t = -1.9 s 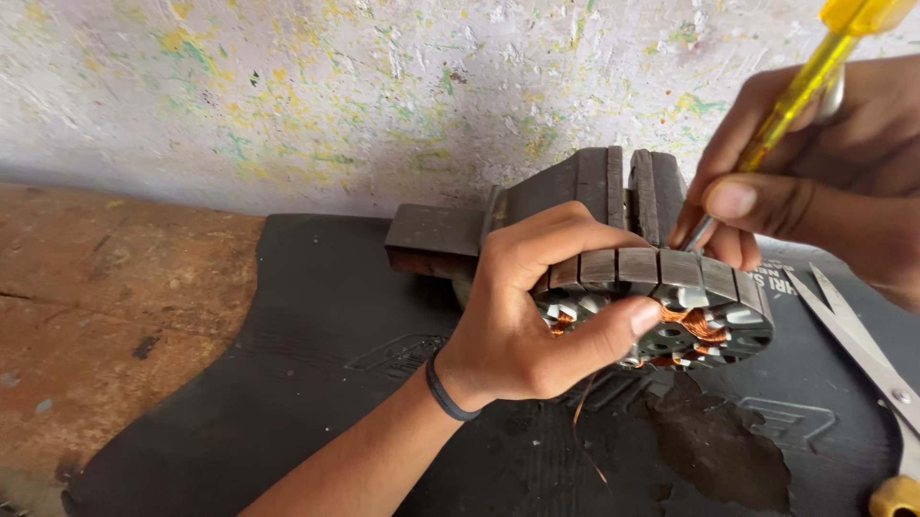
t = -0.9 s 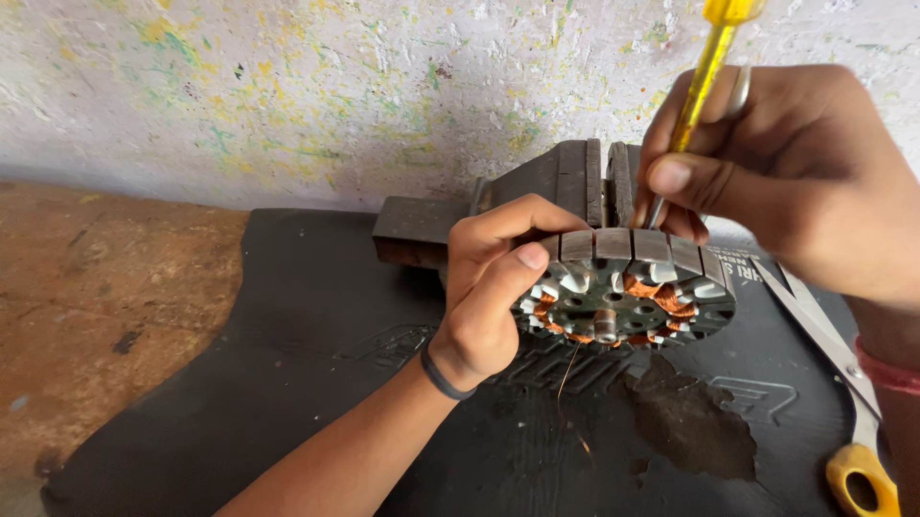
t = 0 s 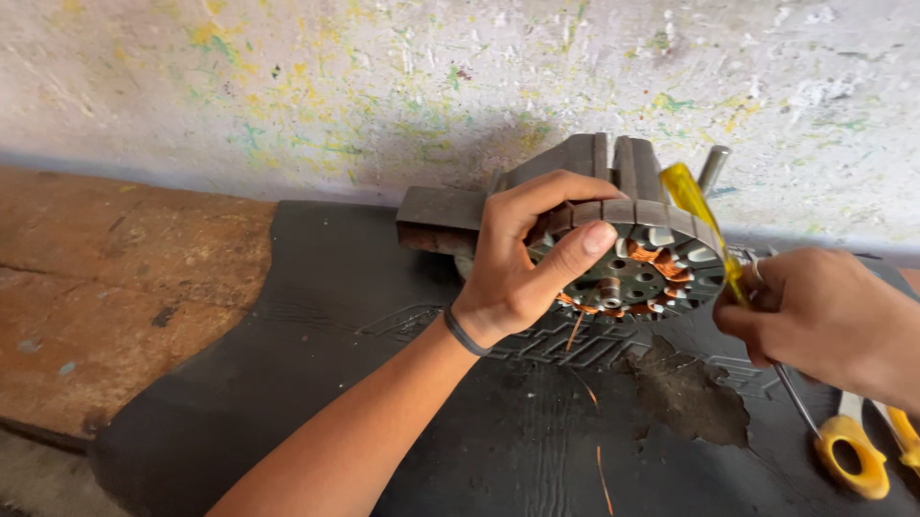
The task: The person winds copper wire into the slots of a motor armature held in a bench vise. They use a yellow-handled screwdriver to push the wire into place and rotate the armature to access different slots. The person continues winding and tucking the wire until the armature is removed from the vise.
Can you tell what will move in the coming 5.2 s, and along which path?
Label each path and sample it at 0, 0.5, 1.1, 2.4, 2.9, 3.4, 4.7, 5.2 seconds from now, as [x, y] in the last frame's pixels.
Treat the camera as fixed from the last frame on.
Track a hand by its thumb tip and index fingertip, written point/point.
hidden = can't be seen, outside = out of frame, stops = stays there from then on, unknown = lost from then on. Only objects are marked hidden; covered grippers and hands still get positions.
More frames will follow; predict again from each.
yellow-handled screwdriver: [733, 280] [772, 343] stops
round motor armature with copper coils: [621, 263] [626, 260] [627, 258] [632, 261] stops
thin copper wire strand: [589, 391] [589, 391] [589, 391] [589, 391] [589, 391] [676, 376] [739, 315] [730, 312]
left hand: [602, 233]/[608, 217] [634, 245]/[622, 209] [648, 253]/[650, 188] [617, 234]/[640, 178] [606, 236]/[644, 191] [651, 256]/[657, 187] [649, 260]/[737, 221] [647, 254]/[699, 202]
right hand: [729, 316]/[739, 332] [683, 292]/[707, 217] [676, 271]/[673, 228] [665, 260]/[662, 230] [643, 299]/[613, 257] [663, 309]/[659, 291] [787, 306]/[827, 309] [709, 286]/[724, 263]

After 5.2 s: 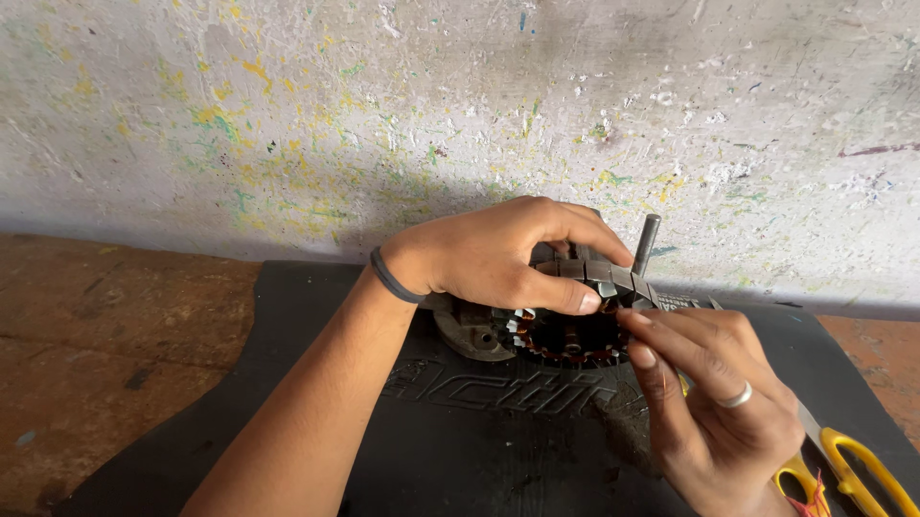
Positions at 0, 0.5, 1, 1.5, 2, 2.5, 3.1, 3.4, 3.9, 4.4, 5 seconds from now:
thin copper wire strand: [654, 359] [639, 367] [606, 353] [583, 353] [561, 371] [545, 378] [540, 409] [540, 409] [542, 401] [586, 358] [601, 405]
left hand: [589, 312]/[628, 269] [556, 300]/[615, 266] [540, 307]/[589, 272] [525, 322]/[576, 263] [540, 332]/[570, 263] [588, 319]/[628, 254] [574, 342]/[613, 263] [550, 320]/[528, 250] [578, 336]/[543, 358] outside outside
right hand: [638, 338]/[646, 320] [624, 345]/[640, 319] [600, 351]/[604, 331] [588, 361]/[583, 346] [566, 417]/[562, 414] [560, 493]/[566, 482] [687, 267]/[684, 233] [637, 299]/[652, 250] [609, 305]/[646, 253] [613, 305]/[660, 250] [588, 343]/[588, 319]

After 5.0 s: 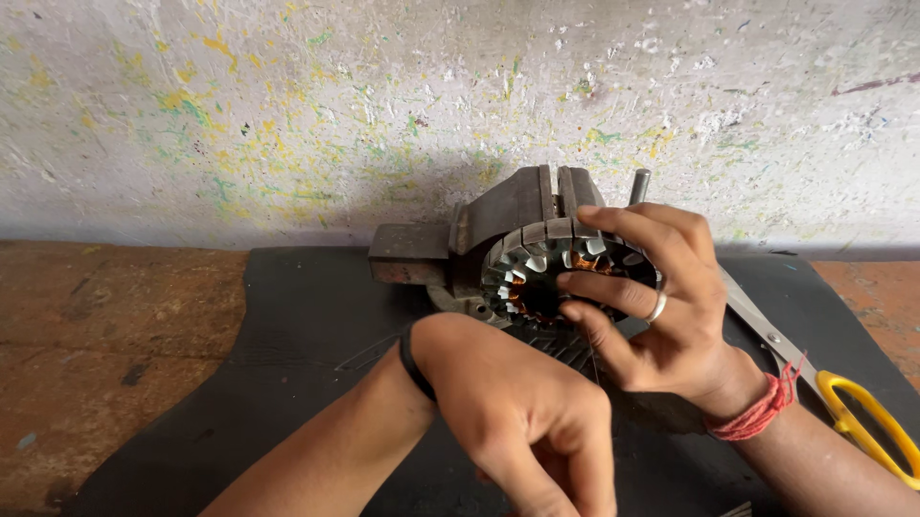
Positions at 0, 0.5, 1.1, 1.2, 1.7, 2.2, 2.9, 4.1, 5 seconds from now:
thin copper wire strand: [591, 359] [588, 292] [613, 301] [614, 306] [593, 345] [573, 383] [573, 283] [542, 365] [531, 352]
left hand: outside [605, 232]/[594, 228] [584, 213]/[591, 205] [576, 217]/[582, 211] [550, 204]/[566, 217] [541, 191]/[566, 220] [539, 189]/[559, 212] [588, 273]/[596, 220] [578, 267]/[591, 214]
right hand: [576, 300]/[575, 275] [601, 258]/[619, 251] [589, 260]/[619, 215] [586, 262]/[613, 211] [647, 258]/[655, 254] [554, 295]/[577, 296] [560, 318]/[587, 329] outside [515, 390]/[529, 400]

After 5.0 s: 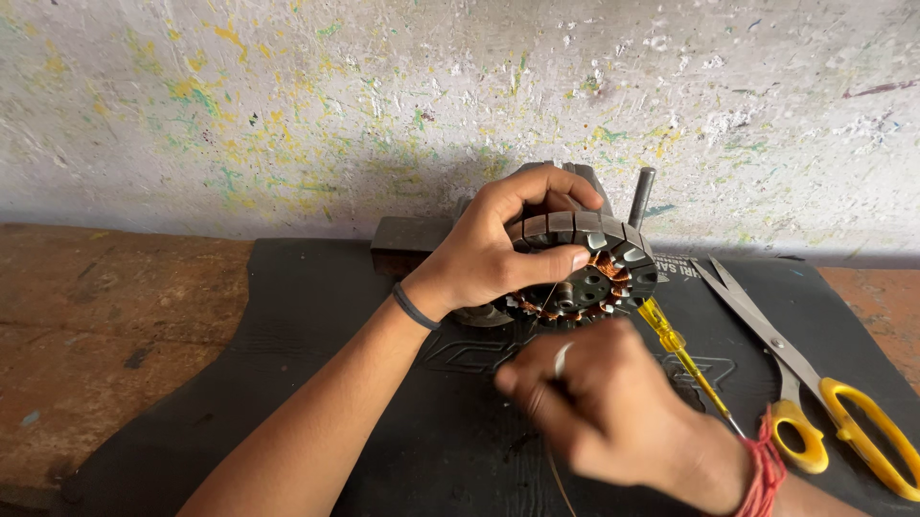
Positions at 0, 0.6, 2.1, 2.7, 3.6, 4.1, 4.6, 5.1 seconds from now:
thin copper wire strand: [529, 345] [520, 383] [623, 244] [578, 265] [531, 335] [539, 309] [582, 363] [530, 372]
left hand: [579, 263]/[593, 210] [561, 257]/[573, 218] [575, 278]/[611, 220] [527, 263]/[585, 178] [544, 264]/[577, 222] [572, 255]/[584, 217] [555, 235]/[586, 222] [575, 263]/[591, 224]
right hand: [513, 383]/[527, 394] [578, 285]/[555, 254] [658, 249]/[682, 243] [578, 272]/[574, 252] [474, 505]/[527, 486] [555, 403]/[489, 344] [541, 339]/[552, 332] outside

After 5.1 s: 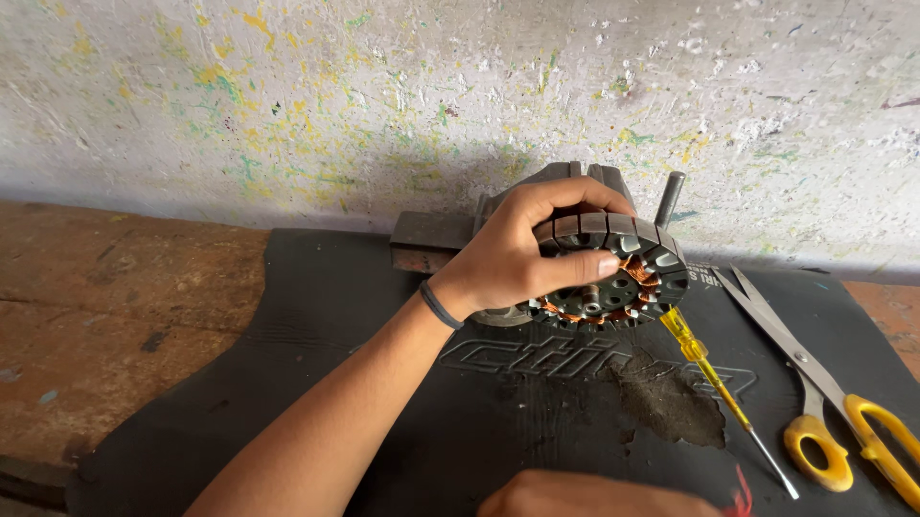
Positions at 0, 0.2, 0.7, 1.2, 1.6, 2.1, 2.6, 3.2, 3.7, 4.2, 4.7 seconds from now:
thin copper wire strand: [558, 373] [577, 323] [633, 406] [825, 359] [778, 298] [784, 293] [770, 284] [710, 299] [643, 298] [592, 296] [557, 343]
left hand: [613, 266]/[628, 227] [602, 241]/[630, 226] [617, 268]/[633, 228] [625, 280]/[637, 214] [624, 271]/[645, 211] [625, 268]/[659, 241] [616, 289]/[659, 236] [598, 249]/[630, 210] [567, 268]/[622, 224] [580, 216]/[598, 220] [586, 218]/[622, 217]
right hand: outside [563, 417]/[518, 381] [589, 338]/[607, 345] [771, 281]/[747, 281] [740, 227]/[721, 219] [744, 220]/[722, 220] [726, 223]/[706, 218] [683, 255]/[689, 250] [620, 280]/[618, 257] [600, 318]/[604, 339] outside/[541, 506]

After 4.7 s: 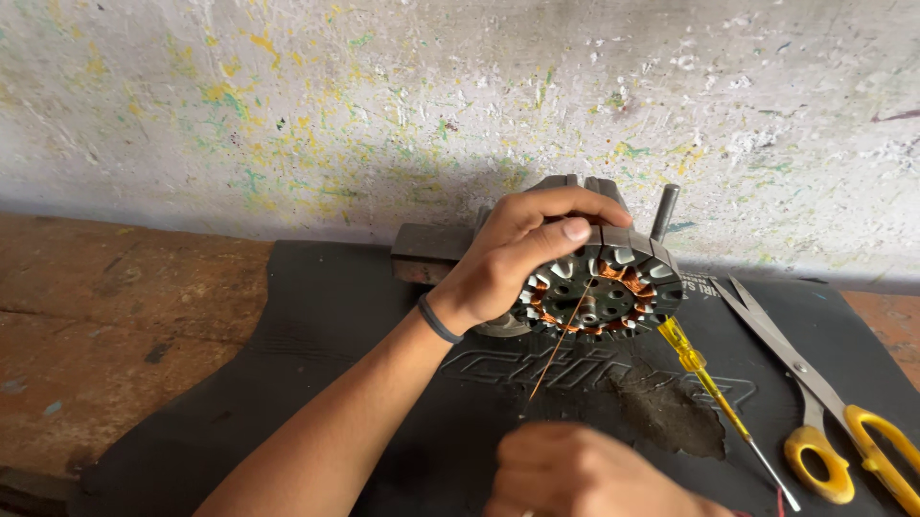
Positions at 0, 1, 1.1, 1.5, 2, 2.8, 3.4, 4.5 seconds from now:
thin copper wire strand: [553, 352] [548, 361] [548, 361] [548, 361] [548, 361] [653, 240] [597, 321] [642, 390]
left hand: [579, 229]/[615, 227] [562, 211]/[595, 218] [562, 213]/[596, 217] [571, 218]/[597, 227] [532, 285]/[497, 276] [716, 194]/[657, 217] [661, 238]/[616, 254] [644, 224]/[633, 211]
right hand: outside/[539, 515] [616, 277]/[613, 256] [612, 277]/[612, 256] [610, 279]/[619, 251] [601, 302]/[616, 262] [630, 267]/[642, 258] [623, 279]/[638, 262] [634, 292]/[656, 300]

